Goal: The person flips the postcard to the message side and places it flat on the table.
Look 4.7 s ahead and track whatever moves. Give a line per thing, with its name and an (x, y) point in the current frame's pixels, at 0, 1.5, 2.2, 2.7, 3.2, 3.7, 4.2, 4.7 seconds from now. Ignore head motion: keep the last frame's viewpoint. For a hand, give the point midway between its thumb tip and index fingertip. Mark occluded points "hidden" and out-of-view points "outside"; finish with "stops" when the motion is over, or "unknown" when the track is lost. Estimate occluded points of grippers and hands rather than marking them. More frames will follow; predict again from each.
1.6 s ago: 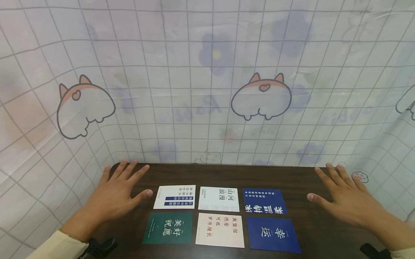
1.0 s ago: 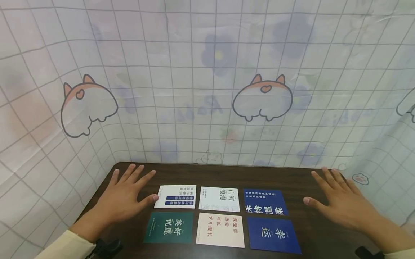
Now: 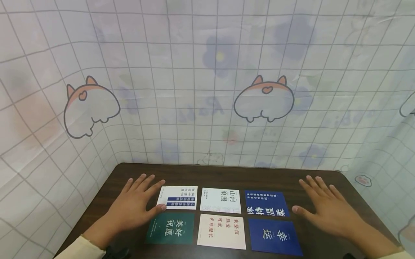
left hand: (167, 191) (173, 198) (176, 201) (178, 203) (181, 204) (183, 207) (185, 208) (188, 210)
right hand: (293, 190) (281, 199) (277, 203) (272, 205) (268, 206) (264, 208) (260, 209) (258, 211)

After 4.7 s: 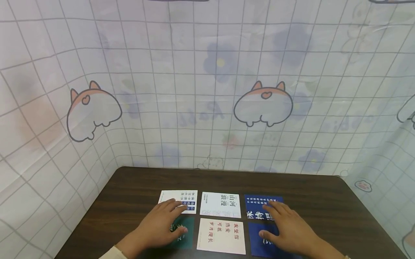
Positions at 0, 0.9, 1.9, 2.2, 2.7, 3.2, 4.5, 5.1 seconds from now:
left hand: (188, 214) (191, 216) (197, 221) (198, 222) (200, 222) (202, 223) stops
right hand: (258, 215) (252, 218) (246, 222) (244, 224) (240, 226) (237, 228) stops

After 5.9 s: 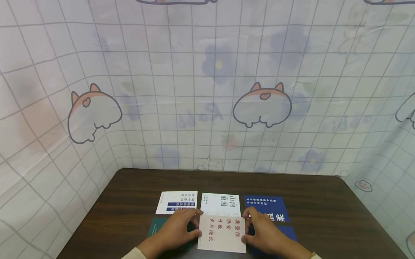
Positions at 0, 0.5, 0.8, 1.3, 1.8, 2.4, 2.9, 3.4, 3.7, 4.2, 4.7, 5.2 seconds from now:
pink postcard with red characters and a white back: (222, 233) (222, 231) (221, 229) (221, 227) (222, 226) (222, 224) (221, 226) (220, 228) (220, 230) (220, 232) stops
left hand: (203, 220) (202, 217) (201, 216) (198, 221) (199, 221) (199, 219) (196, 222) (196, 222) (200, 223) (200, 226) (201, 229) (201, 231)
right hand: (239, 224) (241, 219) (240, 219) (240, 223) (241, 223) (240, 224) (242, 225) (241, 226) (239, 226) (238, 229) (237, 233) (237, 233)

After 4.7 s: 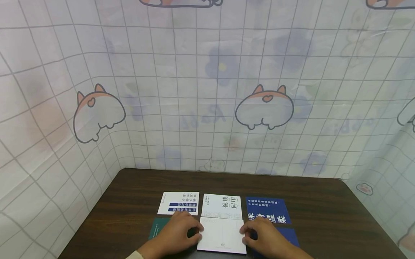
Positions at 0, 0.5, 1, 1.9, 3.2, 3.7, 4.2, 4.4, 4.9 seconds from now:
left hand: (202, 230) (202, 231) (202, 230) (203, 228) (221, 230) (227, 230) (231, 229) (233, 229) (239, 230)
right hand: (239, 234) (239, 234) (239, 234) (242, 233) (254, 232) (259, 232) (264, 232) (266, 232) (270, 233)

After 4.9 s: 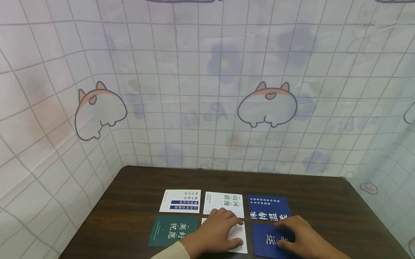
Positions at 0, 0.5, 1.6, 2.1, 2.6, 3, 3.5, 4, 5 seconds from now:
navy postcard with two large characters (幸运) and a white back: (277, 241) (277, 241) (277, 241) (277, 241) (277, 241) (272, 239) (269, 238) (268, 237) (267, 232)
left hand: (241, 229) (244, 230) (250, 229) (252, 228) (252, 229) (252, 229) (252, 229) (251, 228) (250, 219)
right hand: (272, 232) (276, 232) (285, 233) (288, 234) (289, 235) (288, 236) (288, 236) (288, 232) (289, 223)

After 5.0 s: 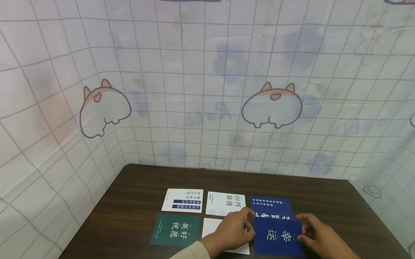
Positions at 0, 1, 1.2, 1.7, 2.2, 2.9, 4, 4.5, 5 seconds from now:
left hand: (252, 220) (251, 222) (251, 222) (252, 221) (251, 223) (253, 227) (254, 234) stops
right hand: (292, 225) (299, 228) (297, 229) (296, 228) (298, 232) (296, 234) (293, 239) stops

